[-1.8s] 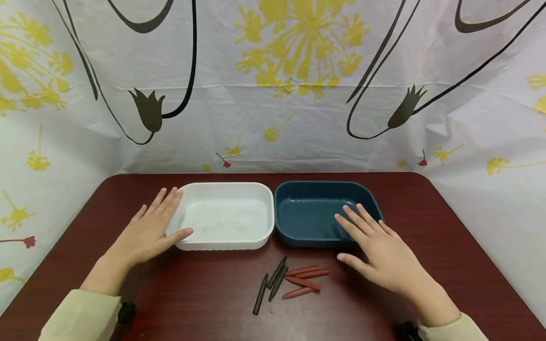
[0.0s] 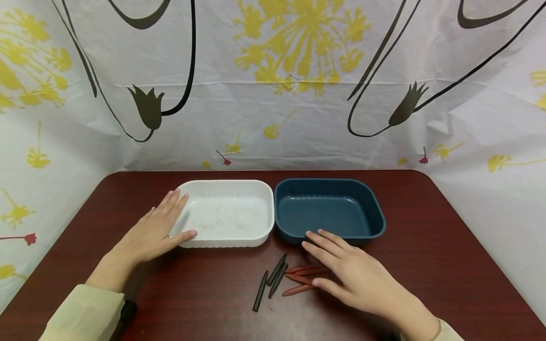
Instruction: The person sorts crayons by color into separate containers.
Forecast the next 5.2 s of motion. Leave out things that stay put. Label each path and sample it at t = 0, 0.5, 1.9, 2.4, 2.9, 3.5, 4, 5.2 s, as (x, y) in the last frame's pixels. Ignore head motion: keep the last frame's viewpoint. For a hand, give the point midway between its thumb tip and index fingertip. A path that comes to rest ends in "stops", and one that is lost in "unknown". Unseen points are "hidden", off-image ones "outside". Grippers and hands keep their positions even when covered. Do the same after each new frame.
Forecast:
red crayon: (299, 278) (299, 278) (301, 278) (299, 281) (298, 282) (293, 281) (280, 277) (260, 256)
right hand: (312, 264) (307, 273) (313, 288) (314, 290) (312, 289) (307, 287) (294, 282) (275, 262)

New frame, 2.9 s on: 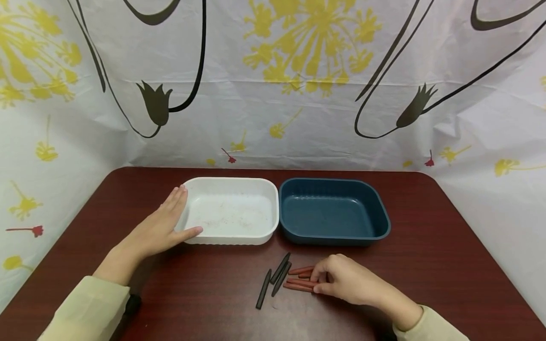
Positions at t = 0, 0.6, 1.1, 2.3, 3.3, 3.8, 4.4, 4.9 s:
red crayon: (302, 281) (298, 281) (285, 276) (265, 254) (248, 233) (243, 222) (236, 211) (235, 210)
right hand: (316, 289) (311, 286) (298, 282) (280, 261) (265, 239) (258, 228) (250, 217) (250, 215)

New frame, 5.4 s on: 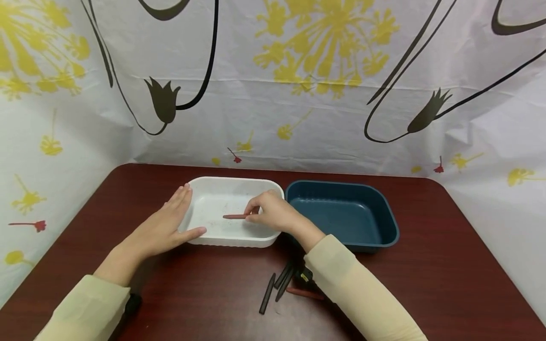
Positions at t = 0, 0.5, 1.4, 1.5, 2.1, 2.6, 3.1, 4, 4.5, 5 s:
red crayon: (236, 217) (242, 229) hidden hidden hidden hidden hidden hidden hidden hidden
right hand: (249, 220) (251, 222) (254, 217) (254, 217) (253, 217) (258, 219) (264, 218) (289, 225) (296, 235) (301, 246)

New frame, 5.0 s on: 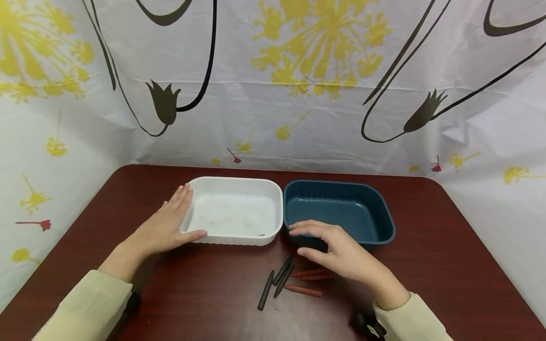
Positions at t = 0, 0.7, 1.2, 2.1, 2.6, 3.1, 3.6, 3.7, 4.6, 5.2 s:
red crayon: (304, 291) (304, 291) (304, 291) (295, 288) (297, 292) (296, 294) (294, 287) (294, 287) (282, 278) (271, 273)
right hand: (298, 243) (309, 264) (305, 275) (299, 291) (301, 297) (304, 295) (303, 289) (303, 288) (291, 280) (278, 275)

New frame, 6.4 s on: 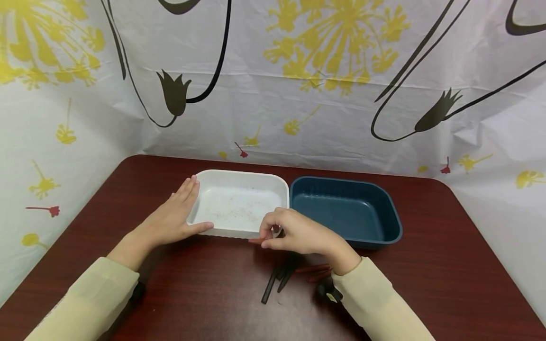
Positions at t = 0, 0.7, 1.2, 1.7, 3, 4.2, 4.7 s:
red crayon: (258, 242) (253, 222) (252, 212) (251, 210) (241, 221) stops
right hand: (267, 244) (262, 226) (260, 216) (258, 213) (261, 204) (275, 203) (287, 208)

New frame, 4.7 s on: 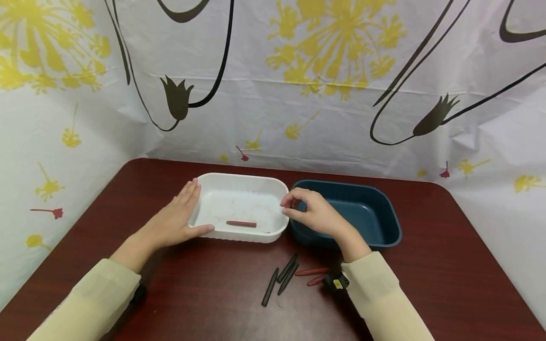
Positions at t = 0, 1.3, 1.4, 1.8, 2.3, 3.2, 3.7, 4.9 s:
right hand: (287, 210) (308, 230) (310, 231) (315, 242) (319, 254) (312, 278) (311, 277) (319, 282)

